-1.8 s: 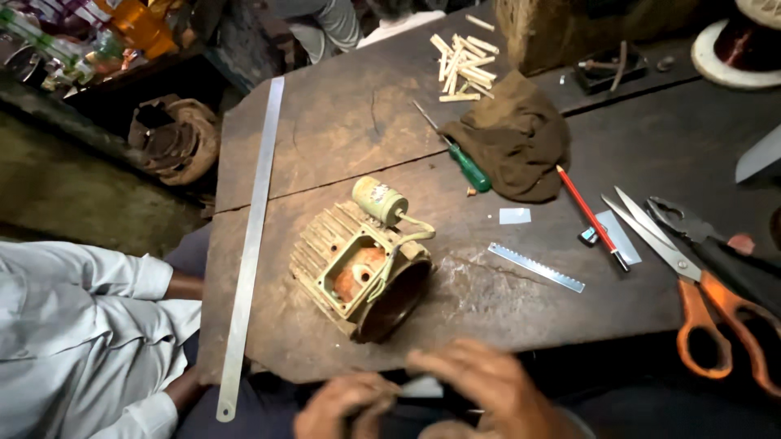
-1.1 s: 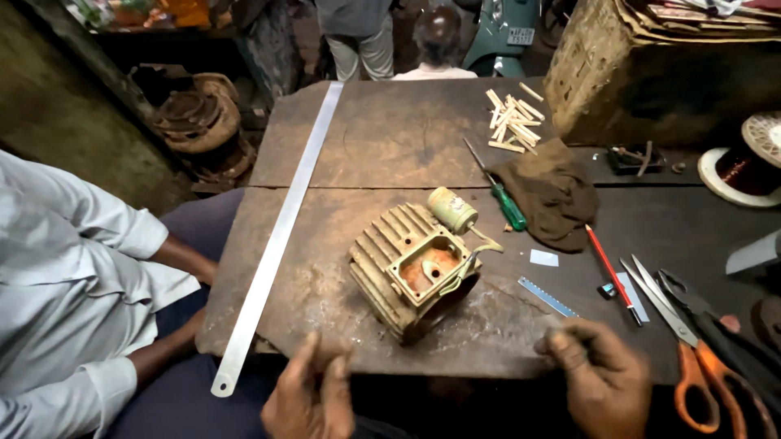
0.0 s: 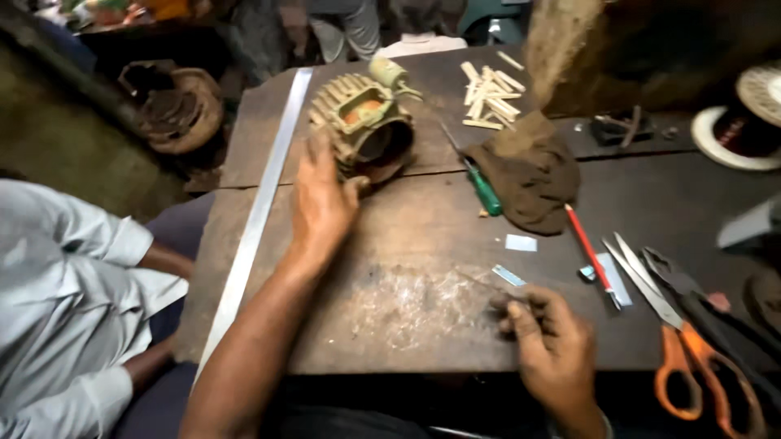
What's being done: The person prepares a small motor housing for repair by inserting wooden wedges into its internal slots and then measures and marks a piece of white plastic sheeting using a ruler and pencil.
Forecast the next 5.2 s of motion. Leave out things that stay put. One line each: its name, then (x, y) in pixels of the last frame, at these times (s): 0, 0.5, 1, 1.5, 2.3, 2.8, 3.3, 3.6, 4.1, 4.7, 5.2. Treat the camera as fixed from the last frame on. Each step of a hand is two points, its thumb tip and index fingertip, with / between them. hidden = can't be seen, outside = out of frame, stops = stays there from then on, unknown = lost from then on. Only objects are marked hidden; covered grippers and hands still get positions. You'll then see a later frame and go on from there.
small white plastic strip: (501, 317) (474, 332) (438, 326) (437, 336) (421, 336) (342, 317) (340, 327) (354, 331) (379, 328) (409, 289) (407, 279)
large white plastic sheet: (752, 224) (752, 224) (752, 224) (752, 224) (506, 258) (358, 304) (360, 286) (345, 300) (349, 288) (334, 289) (351, 305)
left hand: (359, 182)/(316, 121) (456, 334)/(459, 327) (412, 326)/(417, 327) (406, 332)/(418, 337) (400, 336)/(409, 342) (326, 327)/(339, 318) (346, 331)/(346, 323) (329, 314)/(321, 286) (313, 286)/(277, 233) (313, 283)/(279, 237) (318, 307)/(291, 264)
right hand: (512, 300)/(508, 289) (472, 348)/(479, 335) (499, 320)/(498, 303) (738, 261)/(766, 225) (547, 332)/(566, 304) (404, 354)/(403, 322) (394, 336)/(396, 311) (397, 341)/(397, 335) (420, 327)/(421, 321) (448, 299)/(457, 287) (403, 363)/(408, 319)

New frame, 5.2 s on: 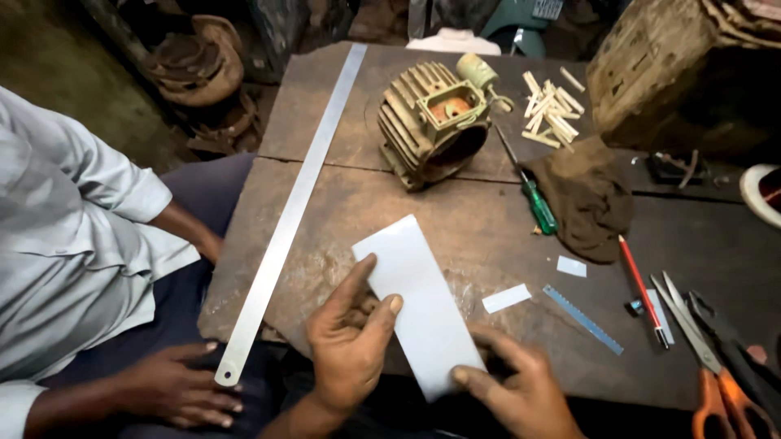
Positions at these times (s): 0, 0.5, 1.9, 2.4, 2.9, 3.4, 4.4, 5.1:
large white plastic sheet: (420, 305) (445, 329) (320, 258) (399, 294) (378, 301) (379, 288) (385, 272) (393, 274)
left hand: (395, 304)/(370, 253) (375, 337)/(387, 300) (338, 334)/(306, 264) (393, 320)/(387, 276) (372, 341)/(358, 295) (395, 339)/(381, 292) (401, 355)/(396, 320) (426, 386)/(404, 329)
right hand: (463, 372)/(466, 327) (519, 335)/(524, 304) (464, 311)/(478, 282) (449, 328)/(460, 290) (416, 352)/(413, 305) (423, 349)/(407, 316) (429, 328)/(417, 293) (490, 332)/(496, 299)

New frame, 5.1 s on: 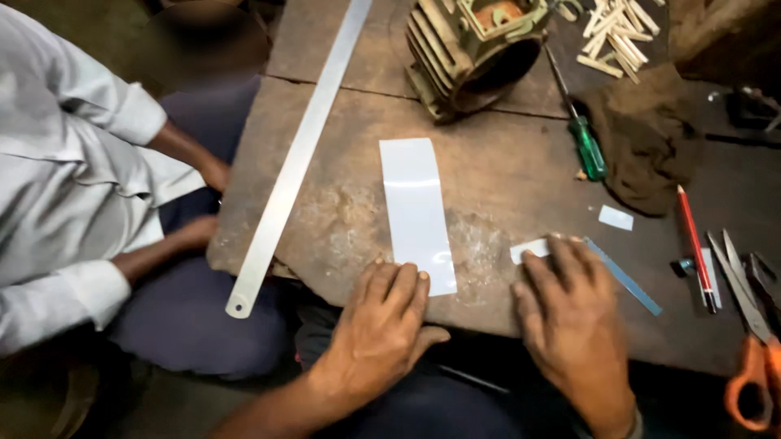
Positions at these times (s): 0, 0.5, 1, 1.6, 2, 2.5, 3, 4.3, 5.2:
small white plastic strip: (530, 251) (491, 341) (428, 298) (410, 290) (413, 291) (415, 290) (414, 290) (439, 293) (439, 300)
large white plastic sheet: (416, 217) (423, 223) (422, 219) (412, 219) (409, 218) (412, 217) (412, 217) (429, 221) (431, 229)
red pencil: (697, 249) (697, 249) (697, 249) (697, 249) (697, 249) (697, 249) (697, 249) (697, 246) (670, 365)
left hand: (443, 337)/(424, 277) (435, 333)/(423, 295) (439, 338)/(424, 297) (429, 336)/(419, 304) (430, 337)/(416, 301) (434, 340)/(418, 305) (435, 336)/(421, 300) (442, 312)/(457, 291) (446, 335)/(455, 298)
right hand: (520, 288)/(531, 252) (510, 359)/(499, 330) (447, 294)/(442, 276) (426, 297)/(421, 275) (430, 290)/(429, 277) (433, 289)/(431, 276) (438, 288)/(433, 273) (706, 256)/(727, 250) (673, 415)/(666, 320)

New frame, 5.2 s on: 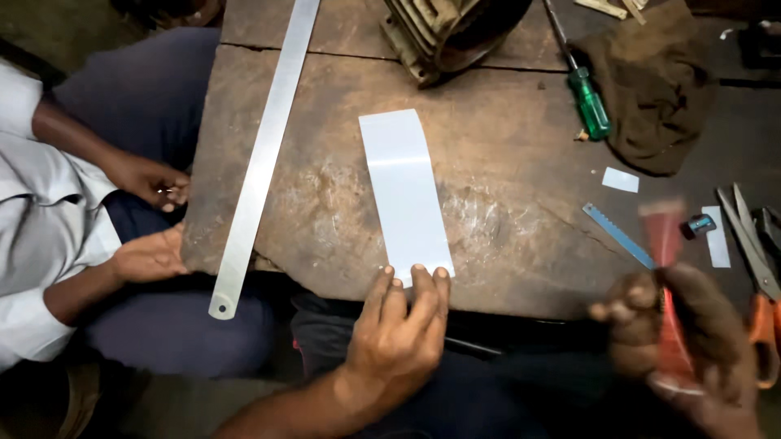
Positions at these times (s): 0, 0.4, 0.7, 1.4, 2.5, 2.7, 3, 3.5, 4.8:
small white plastic strip: (421, 273) (418, 262) (414, 265) (408, 266) (405, 265) (409, 264) (405, 264) hidden hidden
large white plastic sheet: (406, 195) (401, 184) (397, 188) (390, 185) (388, 186) (390, 187) (381, 185) (441, 197) (448, 235)
red pencil: (669, 311) (546, 336) (503, 337) (476, 333) (472, 330) (514, 300) (440, 263) (469, 303) (493, 248)
left hand: (432, 308)/(439, 268) (429, 302)/(435, 260) (427, 305)/(431, 259) (424, 307)/(426, 260) (421, 304)/(423, 259) (420, 302)/(424, 262) (441, 316)/(417, 268) (440, 260)/(423, 204) (435, 257)/(409, 219)
right hand: (672, 373)/(668, 274) (532, 319)/(524, 289) (476, 306)/(475, 279) (463, 306)/(454, 280) (462, 300)/(458, 280) (491, 271)/(488, 246) (437, 257)/(419, 218) (463, 284)/(449, 244) (466, 246)/(472, 208)

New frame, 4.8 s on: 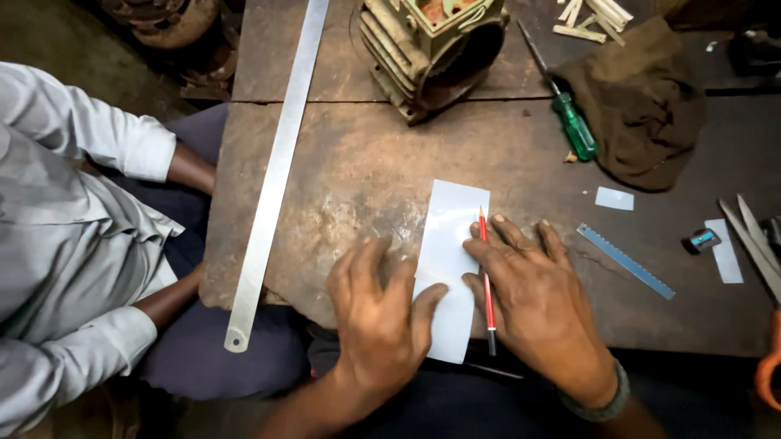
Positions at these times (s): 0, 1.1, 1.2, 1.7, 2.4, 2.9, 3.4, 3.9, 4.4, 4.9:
large white plastic sheet: (449, 268) (456, 263) (457, 261) (460, 262) (463, 264) (465, 263) (463, 259) (455, 253) (436, 231) (435, 239)
red pencil: (487, 280) (502, 285) (500, 289) (501, 287) (501, 288) (501, 287) (510, 288) (519, 275) (496, 288) (470, 316)
left hand: (437, 289)/(411, 254) (472, 277)/(457, 223) (471, 276)/(456, 221) (474, 280)/(459, 225) (481, 280)/(456, 222) (480, 281)/(456, 219) (478, 277)/(455, 211) (474, 270)/(455, 221) (451, 230)/(425, 190) (449, 249)/(422, 196)
right hand: (467, 278)/(471, 242) (489, 275)/(479, 242) (490, 277)/(477, 244) (496, 281)/(479, 243) (493, 282)/(478, 247) (492, 281)/(479, 248) (497, 272)/(488, 240) (492, 259)/(494, 231) (462, 277)/(474, 245) (450, 304)/(457, 271)

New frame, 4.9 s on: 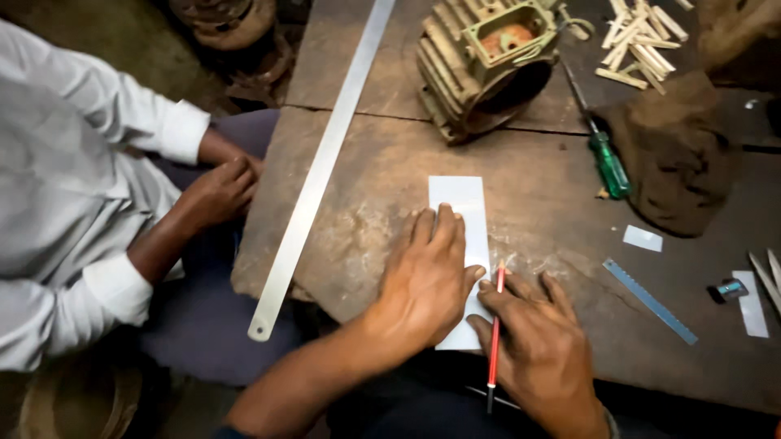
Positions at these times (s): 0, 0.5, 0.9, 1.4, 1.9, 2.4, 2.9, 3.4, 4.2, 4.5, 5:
red pencil: (495, 337) (522, 310) (487, 251) (497, 279) (498, 302) (498, 306) (498, 307) (495, 307) (539, 214) (526, 221) (521, 223)
left hand: (479, 269)/(457, 216) (469, 273)/(447, 219) (465, 276)/(443, 217) (469, 258)/(454, 228) (470, 260)/(456, 209) (471, 250)/(453, 201) (470, 248)/(452, 200) (478, 232)/(472, 183) (481, 234)/(468, 188) stops
right hand: (476, 323)/(487, 291) (490, 288)/(490, 262) (470, 247)/(466, 215) (482, 275)/(477, 240) (475, 294)/(479, 261) (476, 302)/(481, 270) (476, 305)/(481, 273) (477, 305)/(482, 273) (507, 202)/(512, 181) (500, 211)/(503, 191) (492, 209)/(498, 194)

